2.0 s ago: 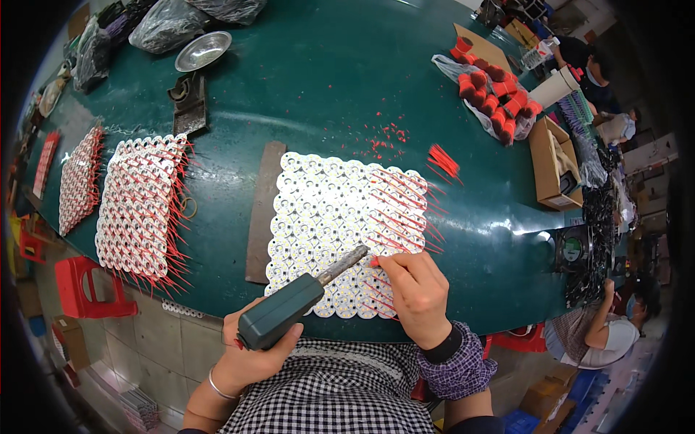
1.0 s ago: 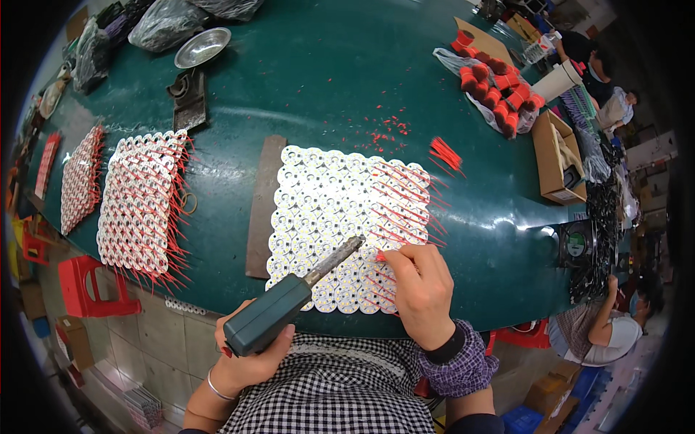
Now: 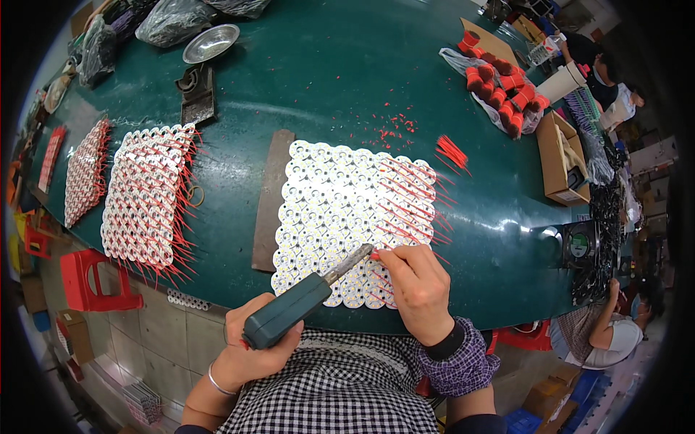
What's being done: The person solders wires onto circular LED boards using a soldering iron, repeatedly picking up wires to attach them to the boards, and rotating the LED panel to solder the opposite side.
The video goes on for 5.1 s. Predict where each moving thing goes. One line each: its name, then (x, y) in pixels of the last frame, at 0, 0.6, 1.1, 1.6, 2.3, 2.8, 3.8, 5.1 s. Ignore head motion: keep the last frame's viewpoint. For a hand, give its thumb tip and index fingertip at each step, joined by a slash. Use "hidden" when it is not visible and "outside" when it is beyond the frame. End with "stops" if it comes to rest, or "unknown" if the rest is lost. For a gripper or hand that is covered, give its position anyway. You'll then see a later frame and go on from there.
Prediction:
green soldering gun: (290, 308) (259, 320) (275, 323) (276, 323) (262, 326) (270, 329) (272, 330) (275, 342)
small bunch of red wires: (376, 256) (372, 266) (361, 269) (361, 269) (355, 273) (355, 272) (355, 272) (360, 287)
left hand: (299, 324)/(295, 316) (276, 338)/(270, 324) (287, 340)/(282, 324) (285, 340)/(282, 328) (278, 343)/(273, 326) (280, 343)/(276, 329) (282, 344)/(277, 330) (283, 358)/(277, 340)
right hand: (393, 270)/(388, 252) (392, 279)/(385, 263) (382, 281)/(373, 264) (381, 281)/(372, 264) (373, 285)/(367, 271) (374, 284)/(367, 270) (376, 284)/(367, 268) (375, 299)/(369, 285)

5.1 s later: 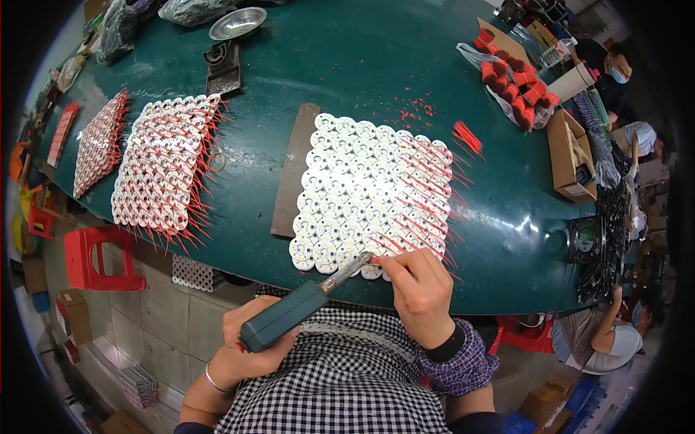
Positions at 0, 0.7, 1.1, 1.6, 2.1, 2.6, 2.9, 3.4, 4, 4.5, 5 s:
green soldering gun: (287, 314) (271, 319) (288, 313) (272, 316) (277, 317) (274, 320) (268, 316) (272, 286) (286, 283) (273, 284) (289, 275)
small bunch of red wires: (377, 260) (376, 262) (377, 260) (375, 259) (371, 266) (370, 267) (372, 265) (376, 229) (376, 226) (375, 227) (383, 222)
left hand: (294, 332)/(290, 311) (284, 335)/(279, 316) (296, 328)/(293, 312) (288, 334)/(284, 313) (286, 334)/(282, 316) (283, 335)/(279, 323) (282, 332)/(279, 312) (286, 305)/(281, 286) (295, 298)/(289, 285) (288, 302)/(285, 281) (298, 293)/(295, 274)
right hand: (392, 273)/(387, 258) (393, 274)/(387, 260) (393, 272)/(387, 257) (392, 272)/(387, 257) (389, 278)/(382, 264) (386, 278)/(382, 264) (389, 275)/(383, 262) (395, 240)/(386, 228) (395, 241)/(388, 225) (395, 240)/(389, 224) (401, 234)/(396, 218)

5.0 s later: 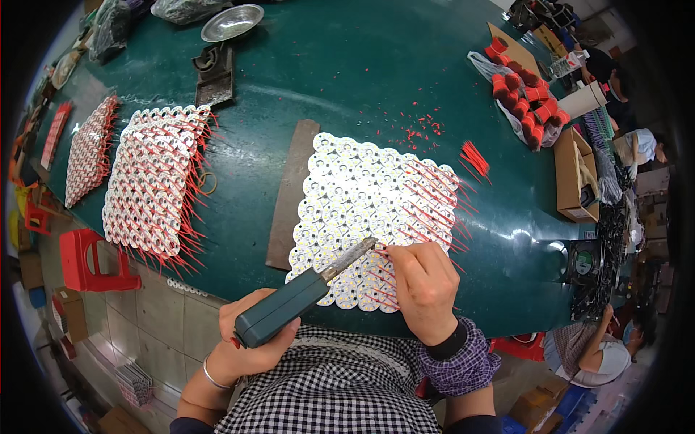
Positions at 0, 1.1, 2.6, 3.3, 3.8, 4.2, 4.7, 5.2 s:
green soldering gun: (285, 305) (271, 296) (281, 285) (295, 280) (39, 308) (88, 280) (191, 233) (231, 216)
small bunch of red wires: (382, 251) (381, 234) (385, 229) (388, 227) hidden hidden hidden hidden
left hand: (294, 323)/(291, 305) (289, 315)/(284, 290) (294, 305)/(292, 283) (304, 298)/(302, 285) (84, 316)/(45, 283) (58, 328)/(40, 307) (226, 280)/(202, 229) (254, 260)/(234, 214)
right hand: (400, 263)/(396, 248) (397, 246)/(393, 235) (401, 237)/(401, 231) (401, 234)/(401, 230) (403, 230)/(404, 226) (478, 184)/(481, 173) (470, 163)/(470, 156) (478, 166)/(476, 162)

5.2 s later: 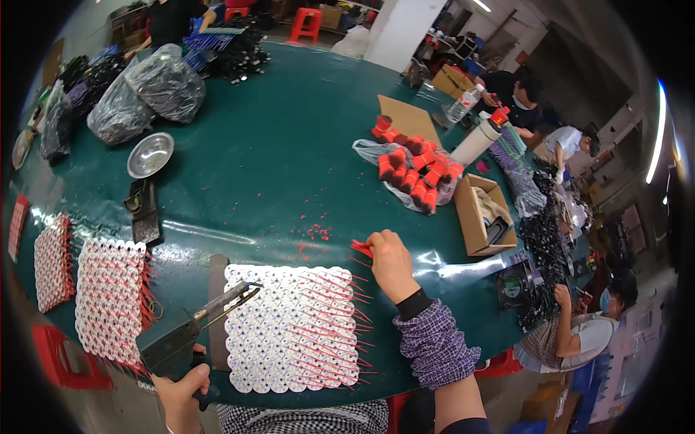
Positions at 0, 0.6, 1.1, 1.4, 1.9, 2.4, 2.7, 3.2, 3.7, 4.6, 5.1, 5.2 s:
green soldering gun: (176, 337) (170, 337) (172, 325) (206, 318) (231, 317) (234, 319) (209, 321) (224, 328) (227, 328) (230, 339) stops
bundle of short red wires: (362, 248) (355, 246) (317, 263) (291, 274) (289, 279) (289, 278) (288, 279) (283, 282) (283, 282) (288, 295) stops
left hand: (200, 368)/(178, 335) (199, 365)/(179, 332) (203, 354)/(188, 327) (224, 342)/(212, 322) (238, 334)/(233, 326) (241, 338)/(236, 333) (230, 344)/(223, 330) (235, 346)/(229, 336) (237, 347)/(232, 337) (240, 357)/(234, 343) (241, 358)/(237, 351) (241, 359)/(236, 352)
right hand: (372, 248)/(370, 244) (364, 249)/(361, 245) (343, 260)/(340, 255) (309, 284)/(300, 271) (306, 290)/(297, 274) (306, 290)/(297, 273) (305, 289)/(297, 273) (300, 290)/(291, 278) (299, 291)/(292, 277) (306, 301)/(297, 290) stops

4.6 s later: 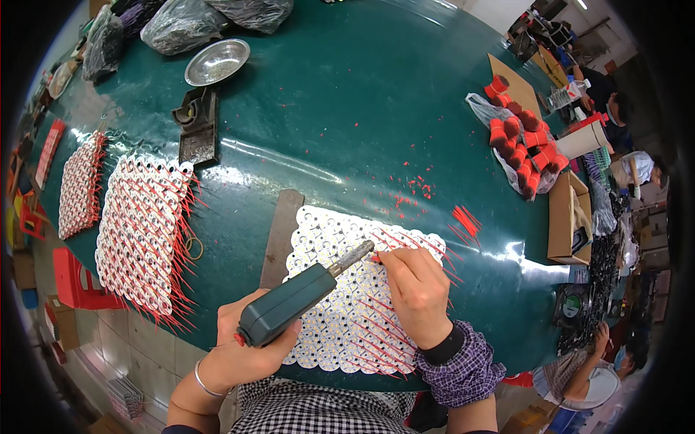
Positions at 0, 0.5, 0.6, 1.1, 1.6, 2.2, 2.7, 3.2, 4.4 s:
green soldering gun: (290, 302) (295, 302) (294, 302) (274, 306) (285, 309) (264, 313) (277, 320) (287, 325) (290, 327)
bundle of short red wires: (376, 258) (375, 258) (374, 258) (374, 261) (370, 262) (375, 267) (373, 275) stops
left hand: (297, 326)/(294, 308) (297, 326)/(294, 317) (297, 326)/(294, 318) (288, 330)/(284, 312) (291, 330)/(288, 318) (281, 336)/(276, 318) (290, 342)/(286, 322) (293, 343)/(290, 329) (294, 345)/(287, 337)
right hand: (391, 269)/(388, 255) (390, 270)/(387, 255) (391, 270)/(387, 255) (390, 275)/(387, 259) (387, 273)/(380, 260) (391, 282)/(387, 264) (391, 291)/(388, 273) stops

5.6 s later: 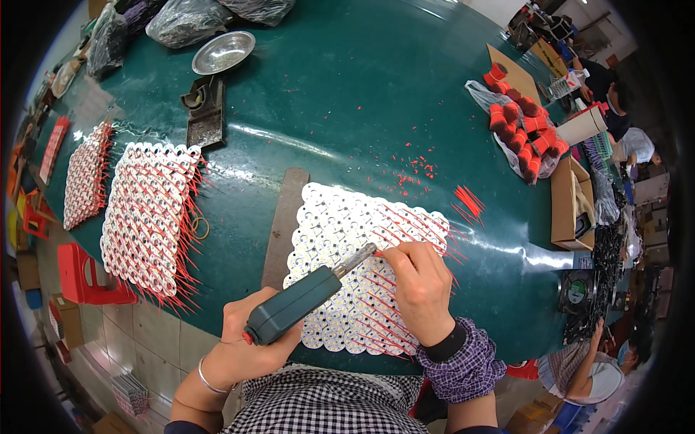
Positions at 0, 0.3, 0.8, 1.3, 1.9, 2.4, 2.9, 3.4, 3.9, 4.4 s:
green soldering gun: (296, 303) (277, 304) (276, 308) (286, 310) (242, 303) (261, 250) (287, 248) (279, 250) (276, 257) (275, 258)
bundle of short red wires: (379, 253) (378, 254) (373, 259) (371, 260) (384, 257) (369, 208) (367, 206) (366, 207) (360, 212) hidden
left hand: (299, 320)/(295, 315) (293, 327)/(290, 313) (288, 329)/(286, 310) (293, 328)/(288, 318) (269, 330)/(259, 305) (281, 287)/(272, 265) (291, 274)/(288, 261) (289, 278)/(285, 265) (284, 284)/(281, 271) (283, 283)/(281, 270)
right hand: (395, 269)/(392, 253) (395, 269)/(392, 253) (390, 276)/(385, 260) (387, 276)/(384, 261) (403, 271)/(398, 258) (384, 221)/(380, 212) (384, 224)/(378, 208) (381, 219)/(376, 210) (378, 226)/(371, 212) unknown

